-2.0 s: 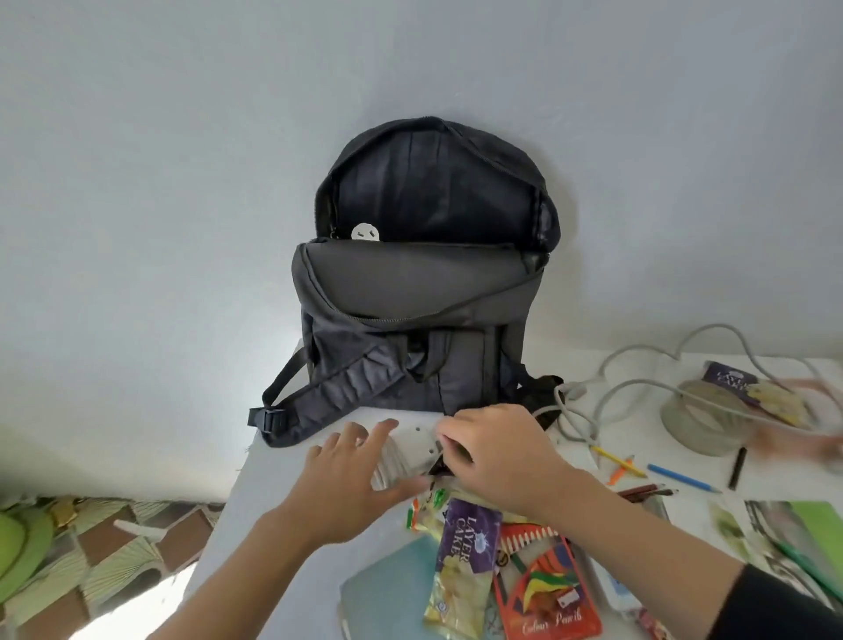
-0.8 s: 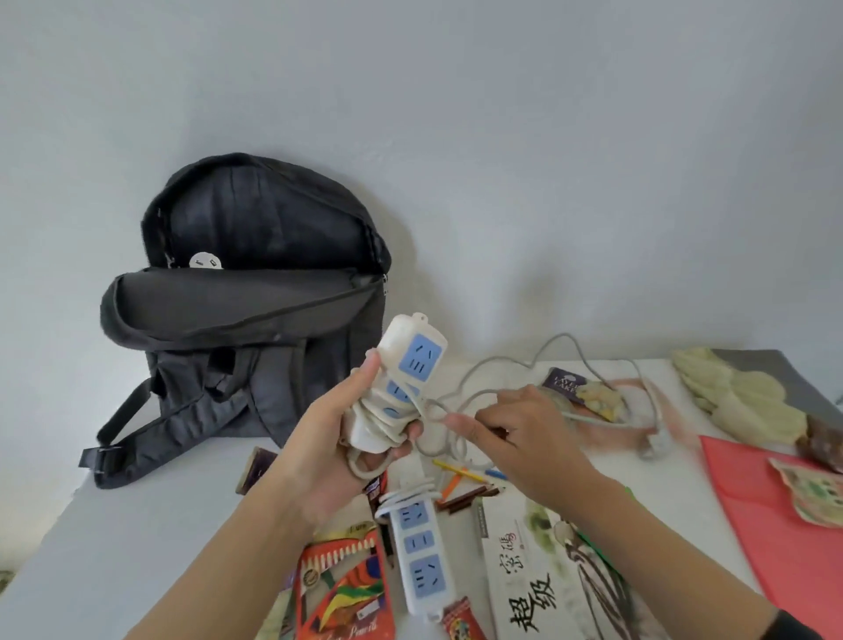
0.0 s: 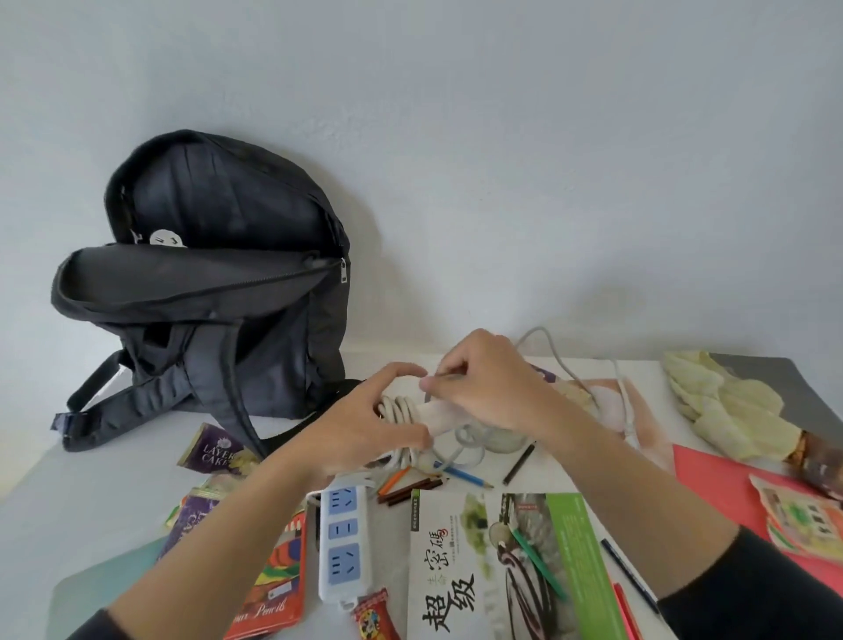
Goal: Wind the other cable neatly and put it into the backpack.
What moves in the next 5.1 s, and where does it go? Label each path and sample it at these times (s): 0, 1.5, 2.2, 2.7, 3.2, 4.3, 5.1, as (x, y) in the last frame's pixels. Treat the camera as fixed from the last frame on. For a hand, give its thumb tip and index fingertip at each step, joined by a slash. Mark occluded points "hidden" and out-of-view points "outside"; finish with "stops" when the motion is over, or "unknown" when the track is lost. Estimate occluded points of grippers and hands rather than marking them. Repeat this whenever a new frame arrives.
power strip with grey cable: (402, 422) (390, 431) (379, 358) (381, 410) (384, 416) (385, 392) (407, 453)
left hand: (433, 443)/(436, 387) (429, 440)/(420, 396) (381, 327)/(420, 353) (395, 384)/(402, 424) (417, 376)/(414, 393) (403, 365)/(419, 383) (454, 432)/(454, 400)
right hand: (421, 378)/(438, 402) (407, 374)/(413, 404) (451, 382)/(424, 367) (443, 367)/(484, 390) (418, 369)/(440, 400) (429, 410)/(451, 443) (453, 366)/(489, 361)

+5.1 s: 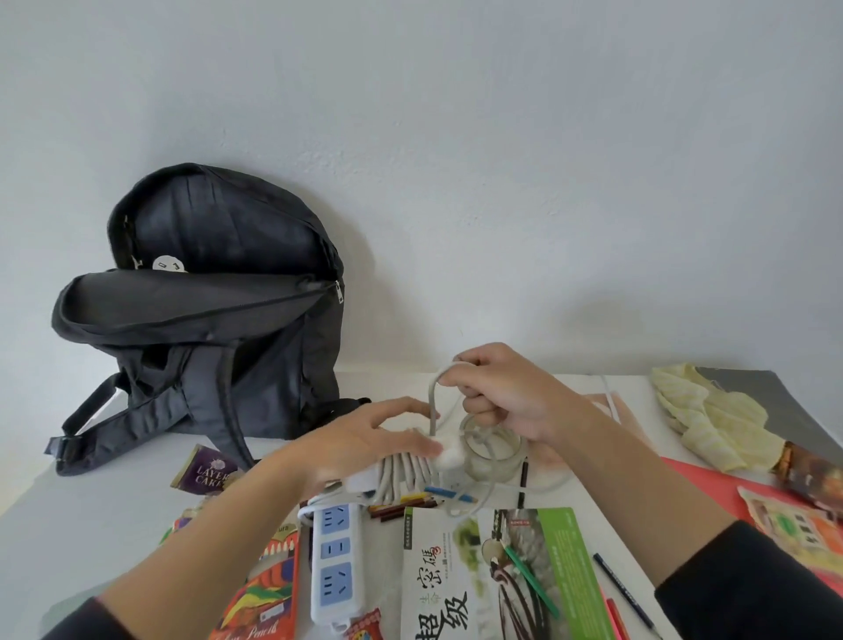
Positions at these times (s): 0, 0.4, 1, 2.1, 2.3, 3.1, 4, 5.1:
power strip with grey cable: (399, 470) (382, 412) (374, 436) (349, 386) (369, 395) (373, 394) (378, 417) (389, 367)
left hand: (444, 447)/(445, 416) (403, 367)/(406, 384) (387, 407)/(369, 422) (360, 345)/(374, 379) (387, 356)/(398, 390) (393, 346)/(406, 391) (408, 370)/(403, 381) (399, 332)/(412, 346)
right hand: (443, 384)/(477, 378) (423, 376)/(436, 409) (469, 395)/(474, 384) (479, 457)/(477, 464) (502, 448)/(487, 447) (406, 400)/(442, 450) (405, 382)/(396, 372) (427, 378)/(424, 392)

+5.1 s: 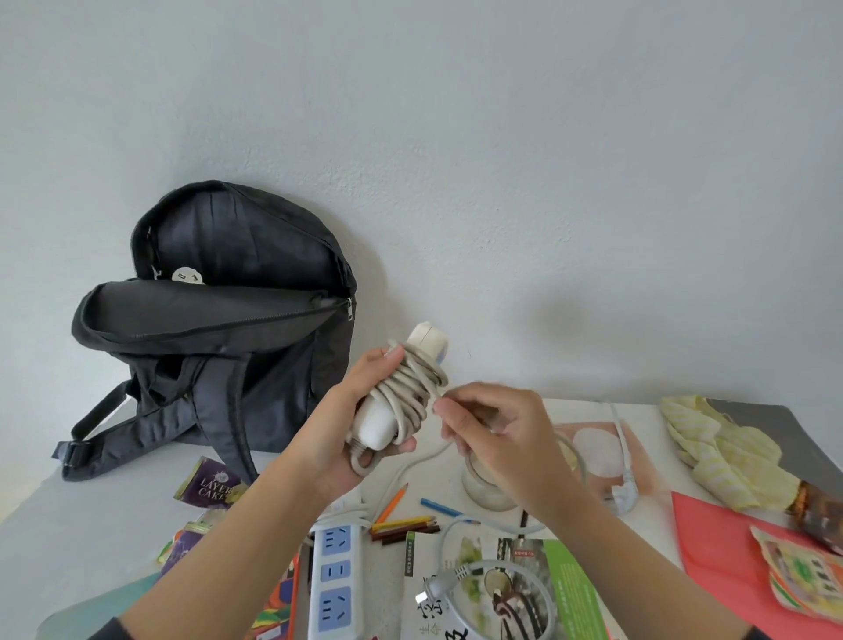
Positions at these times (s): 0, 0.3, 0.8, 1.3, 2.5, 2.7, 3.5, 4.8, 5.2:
power strip with grey cable: (400, 388) (409, 401) (436, 472) (380, 407) (410, 447) (411, 459) (436, 432) (429, 481) (417, 427)
left hand: (412, 354)/(423, 367) (425, 381)/(430, 381) (468, 512)/(433, 420) (406, 409)/(388, 377) (435, 432)/(427, 410) (444, 451)/(427, 418) (432, 487)/(429, 390) (436, 518)/(439, 441) (438, 451)/(418, 379)
right hand: (438, 402)/(434, 416) (454, 416)/(496, 436) (426, 406)/(441, 402) (423, 419)/(426, 435) (442, 367)/(426, 407) (413, 400)/(408, 420) (438, 393)/(434, 419) (421, 467)/(431, 438) (415, 408)/(430, 382)

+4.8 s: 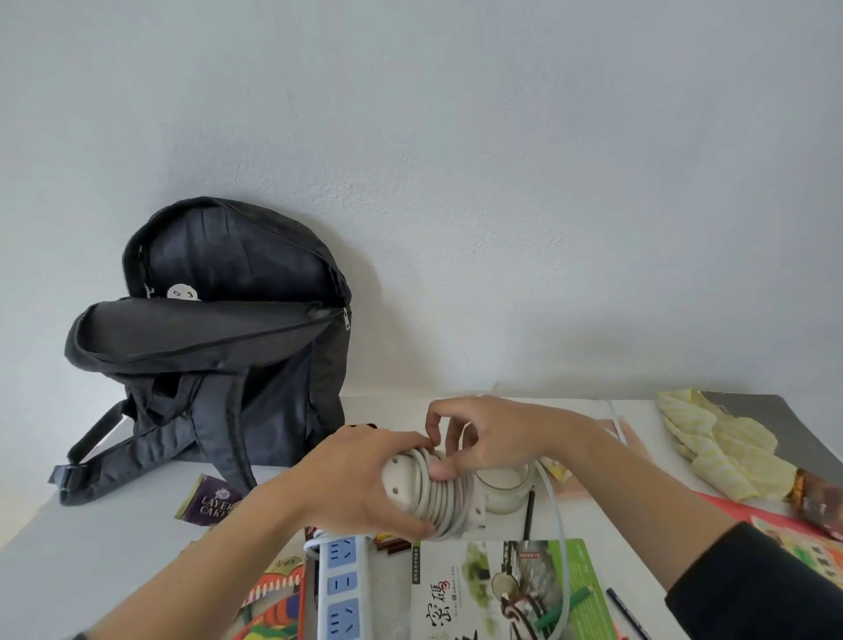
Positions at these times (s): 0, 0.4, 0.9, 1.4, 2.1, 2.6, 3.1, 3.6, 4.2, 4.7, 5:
power strip with grey cable: (432, 488) (417, 435) (396, 405) (359, 344) (430, 431) (431, 418) (391, 379) (396, 371) (395, 382) (386, 383) (370, 393)
left hand: (440, 526)/(440, 448) (439, 458)/(416, 387) (415, 404)/(404, 378) (335, 325)/(384, 352) (422, 425)/(444, 406) (439, 408)/(430, 358) (400, 383)/(389, 345) (386, 367)/(395, 339) (377, 380)/(406, 385) (360, 369)/(419, 394) (346, 366)/(413, 416)
right hand: (423, 475)/(432, 446) (414, 416)/(428, 390) (415, 399)/(427, 397) (410, 420)/(458, 454) (441, 357)/(454, 391) (457, 359)/(428, 371) (445, 367)/(442, 354) (444, 356)/(438, 356) (438, 377)/(442, 382) (431, 369)/(464, 342) (402, 374)/(390, 326)

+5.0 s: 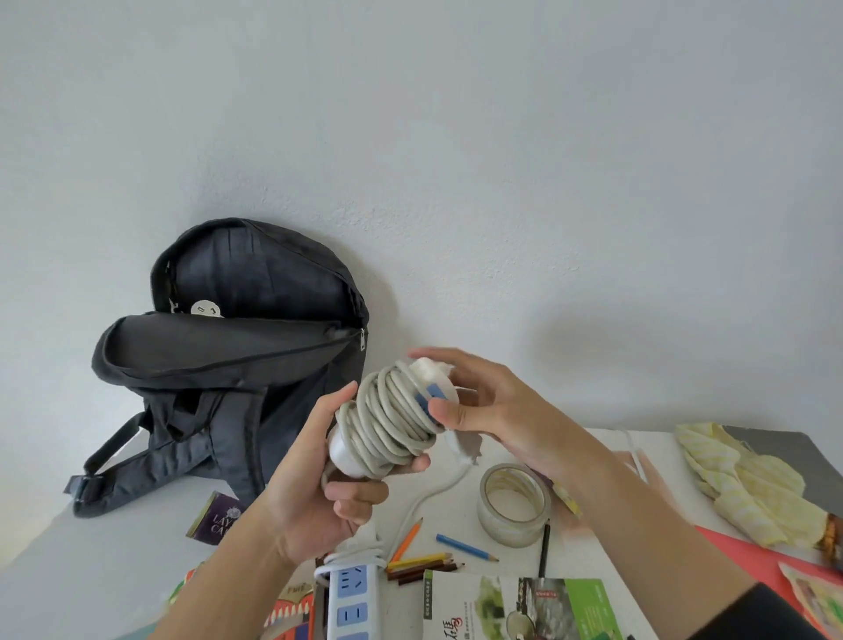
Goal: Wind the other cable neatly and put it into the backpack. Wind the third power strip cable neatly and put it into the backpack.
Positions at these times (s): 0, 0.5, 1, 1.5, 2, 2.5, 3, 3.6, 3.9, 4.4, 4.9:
power strip with grey cable: (390, 418) (305, 356) (280, 266) (275, 312) (255, 330) (252, 346) (260, 324) stops
power strip with white cable: (352, 612) (352, 612) (352, 612) (352, 612) (352, 612) (352, 612) (352, 612) (334, 594) (343, 604) (346, 612) (360, 499)
black backpack: (244, 356) (244, 356) (245, 364) (253, 373) (251, 374) (262, 379) (239, 373) (249, 361) stops
left hand: (367, 390)/(431, 443) (274, 284)/(318, 346) (242, 301)/(253, 295) (243, 340)/(255, 358) (220, 333)/(242, 351) (244, 339)/(242, 342) (260, 359)/(272, 349) (353, 554)/(374, 520) (356, 549)/(316, 571) (381, 630)/(341, 564) (374, 514)/(346, 472)
right hand: (423, 401)/(411, 351) (333, 360)/(345, 339) (283, 265)/(311, 262) (268, 307)/(286, 292) (240, 346)/(254, 323) (258, 339)/(272, 361) (302, 375)/(293, 366) (350, 585)/(366, 505) (357, 599)/(377, 535) (352, 610)/(380, 562) (386, 523)/(407, 502)

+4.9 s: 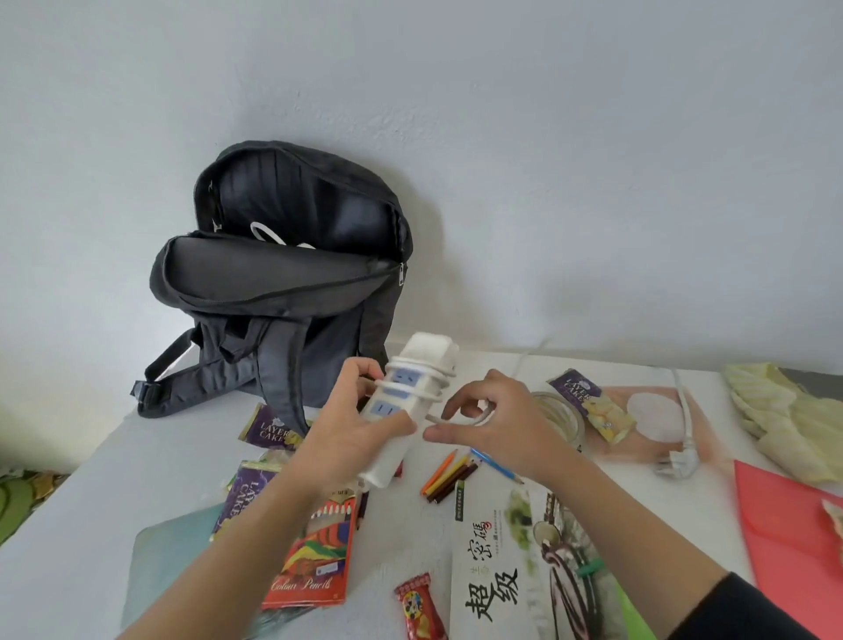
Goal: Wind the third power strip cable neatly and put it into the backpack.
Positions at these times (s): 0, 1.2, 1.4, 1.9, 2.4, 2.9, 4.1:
power strip with white cable: (404, 404) (444, 395) (455, 385) (484, 388) (474, 372) (460, 296) (490, 390)
left hand: (414, 424)/(387, 386) (465, 394)/(446, 339) (461, 361)/(445, 328) (476, 365)/(458, 359) (459, 396)/(455, 332) (459, 316)/(442, 304) (485, 400)/(482, 374)
right hand: (426, 432)/(445, 417) (461, 365)/(456, 378) (476, 350)/(467, 385) (483, 365)/(496, 371) (462, 359)/(477, 355) (467, 316)/(483, 326) (510, 337)/(503, 341)

